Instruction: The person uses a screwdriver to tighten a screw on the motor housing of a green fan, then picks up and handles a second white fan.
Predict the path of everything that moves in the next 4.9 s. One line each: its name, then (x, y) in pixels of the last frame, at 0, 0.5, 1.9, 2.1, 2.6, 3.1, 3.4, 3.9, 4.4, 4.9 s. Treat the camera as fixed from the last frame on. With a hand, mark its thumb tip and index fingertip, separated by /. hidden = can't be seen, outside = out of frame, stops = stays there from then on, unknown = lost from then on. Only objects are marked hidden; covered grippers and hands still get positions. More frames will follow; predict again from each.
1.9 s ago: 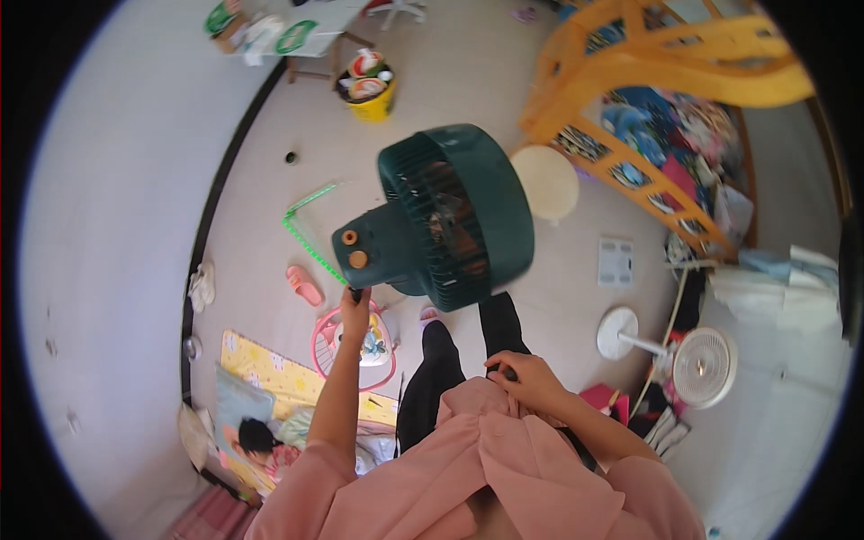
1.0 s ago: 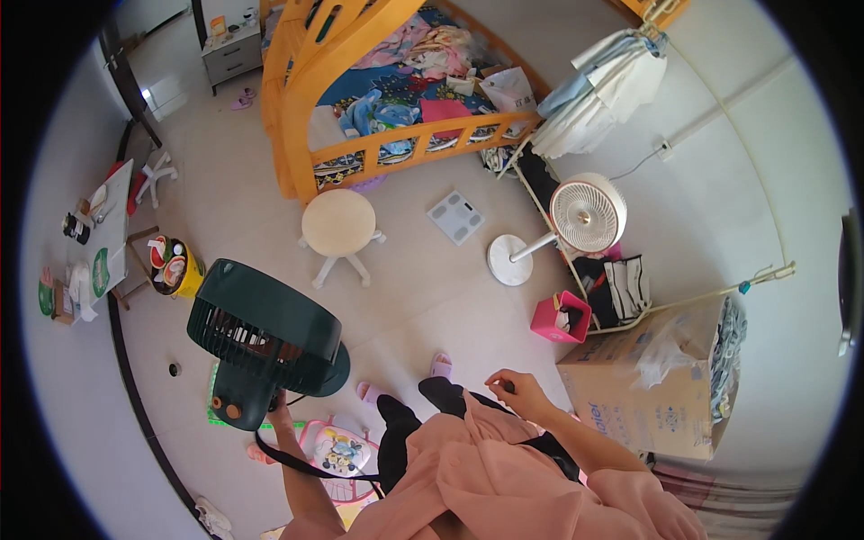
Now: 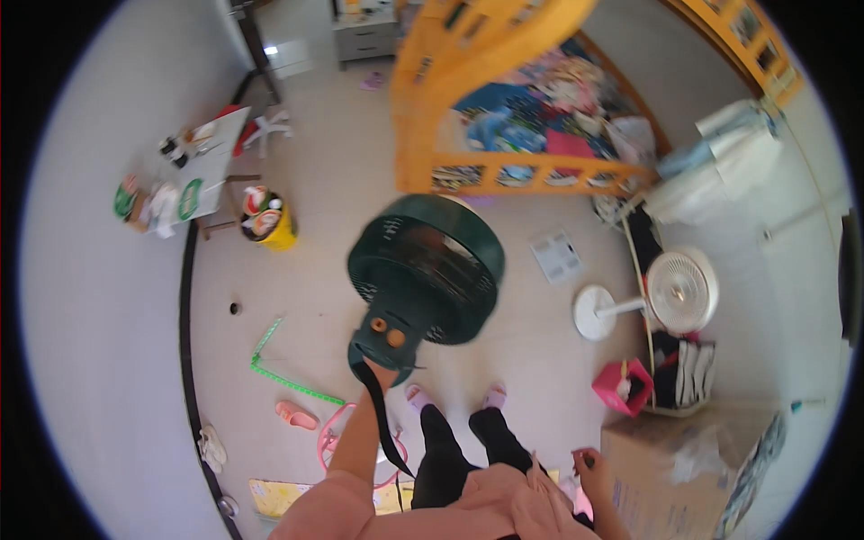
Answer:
dark green pedestal fan: (421, 281) (487, 267) (626, 265) (610, 258) (650, 259) stops
black-handled screwdriver: (585, 460) (604, 459) (643, 452) (664, 411) (717, 317) (711, 315) (720, 313) (727, 327) (721, 285) (733, 242)
green fan's black power plug: hidden hidden hidden hidden (591, 358) (551, 392) (509, 417) (593, 355) (603, 359) (609, 376)
left hand: (395, 354)/(384, 334) (447, 341)/(437, 327) (600, 308)/(581, 317) (575, 321)/(563, 313) (597, 357)/(594, 362) (566, 390)/(551, 393) (516, 405)/(501, 422) (596, 356)/(589, 362) (607, 356)/(605, 362) (609, 369)/(611, 382)
right hand: (571, 454)/(568, 453) (598, 455)/(596, 455) (642, 443)/(640, 443) (662, 401)/(659, 402) (717, 306)/(713, 309) (716, 295)/(712, 300) (725, 297)/(722, 303) (734, 304)/(732, 310) (725, 271)/(721, 272) (745, 228)/(740, 228)

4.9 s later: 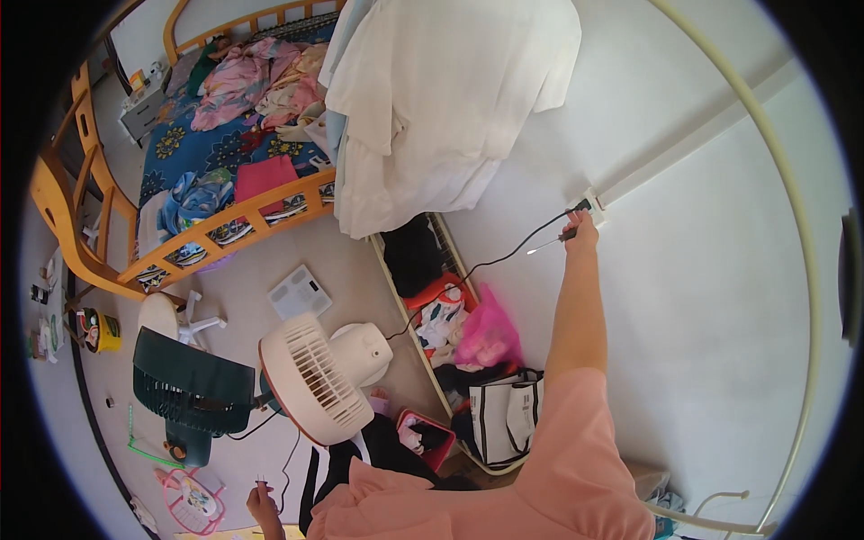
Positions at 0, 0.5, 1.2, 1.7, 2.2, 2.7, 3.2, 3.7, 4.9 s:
black-handled screwdriver: (559, 239) (550, 235) (429, 452) (300, 539) (485, 514) hidden hidden hidden hidden
green fan's black power plug: (262, 487) (262, 487) (273, 462) (280, 503) outside (301, 518) (279, 498) (269, 501) (606, 205)
white fan's black power plug: (582, 205) (579, 208) (429, 438) outside hidden hidden hidden (234, 479) hidden
left hand: (257, 481)/(270, 492) (259, 484)/(267, 487) (312, 493)/(279, 449) (290, 484)/(297, 468) (268, 520)/(284, 510) (281, 494)/(293, 488) (269, 489)/(282, 473) (282, 508)/(251, 458) (169, 460)/(167, 447)
right hand: (583, 209)/(574, 210) (578, 207)/(568, 208) (403, 450)/(397, 446) outside/(286, 526) (483, 506)/(479, 509) outside (580, 538)/(593, 535) (286, 504)/(282, 493) (609, 192)/(601, 196)

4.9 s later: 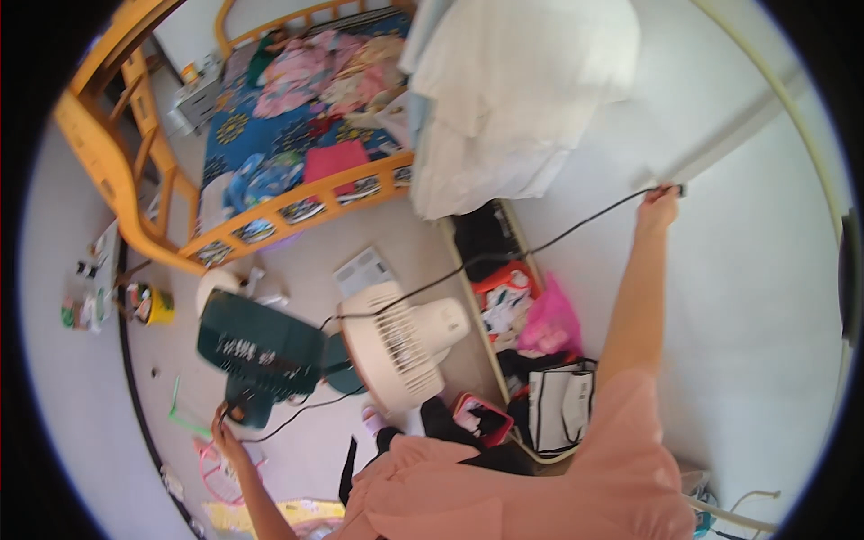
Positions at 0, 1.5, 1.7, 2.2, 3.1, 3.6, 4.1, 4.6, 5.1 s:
dark green pedestal fan: (259, 351) (259, 351) (259, 351) (257, 352) (272, 340) (274, 337) (278, 334) (301, 323) (306, 322)
green fan's black power plug: (671, 190) (654, 195) stops
white fan's black power plug: hidden hidden hidden hidden (232, 375) (231, 379) (233, 379) (243, 367) (249, 370)
left hand: (220, 421)/(219, 409) (206, 406)/(204, 396) (208, 418)/(203, 408) (221, 420)/(220, 409) (242, 393)/(257, 379) (244, 392)/(260, 378) (248, 391)/(263, 378) (255, 376)/(273, 372) (269, 373)/(279, 369)
right hand: (672, 183)/(665, 186) (640, 196)/(633, 197) (634, 195)/(637, 195) (623, 221)/(625, 221) (263, 411)/(260, 394) (263, 407)/(261, 394) (266, 407)/(264, 393) (325, 382)/(323, 379) (313, 369)/(309, 367)

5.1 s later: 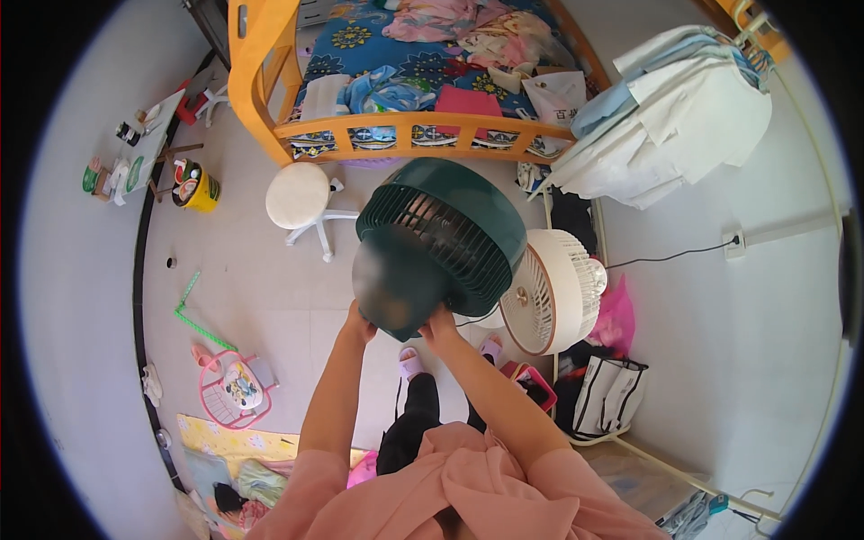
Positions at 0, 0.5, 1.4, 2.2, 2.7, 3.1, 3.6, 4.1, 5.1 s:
dark green pedestal fan: (437, 243) (423, 245) (426, 245) (431, 245) (414, 255) (420, 253) (436, 252) stops
white pedestal fan: (551, 290) (551, 290) (551, 290) (551, 290) (551, 290) (551, 290) (551, 290) (551, 290) (540, 310)
white fan's black power plug: (353, 277) (357, 282) hidden hidden hidden hidden (360, 308) (379, 388) hidden
left hand: (377, 287)/(385, 286) (375, 300)/(385, 298) (391, 303)/(400, 299) (390, 302)/(398, 297) (387, 310)/(395, 305) (387, 305)/(396, 300) (366, 330)/(377, 326) (383, 402)/(392, 406) (448, 380)/(456, 381)
right hand: (431, 294)/(423, 292) (432, 291)/(420, 295) (448, 296)/(430, 298) (446, 291)/(430, 293) (441, 293)/(422, 296) (442, 295)/(424, 297) (472, 346)/(461, 347) (567, 375)/(567, 377) (571, 302)/(565, 297)

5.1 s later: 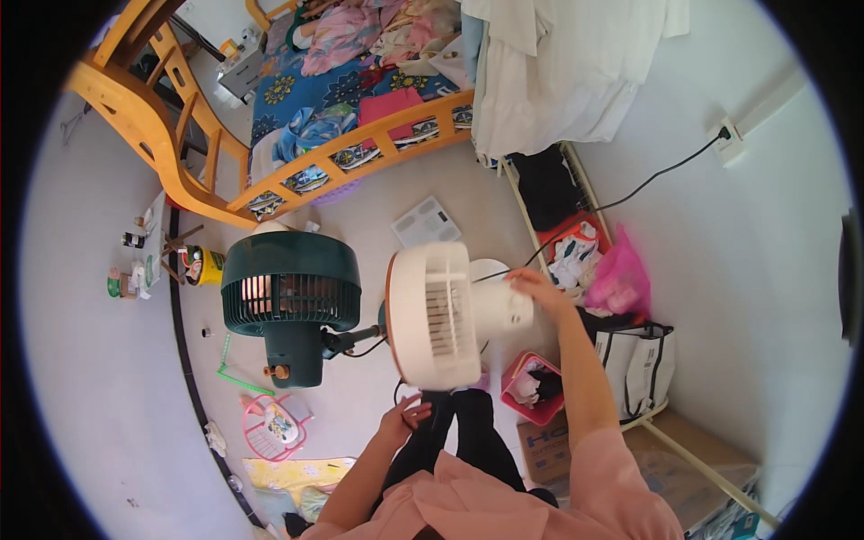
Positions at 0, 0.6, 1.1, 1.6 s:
white pedestal fan: (445, 313) (445, 381) (433, 409) (436, 431)
left hand: (405, 396)/(419, 394) (398, 403)/(426, 393) (410, 440)/(425, 427) (408, 457)/(419, 453)
right hand: (513, 286)/(506, 282) (489, 368)/(480, 358) (461, 381)/(471, 363) (472, 404)/(469, 397)

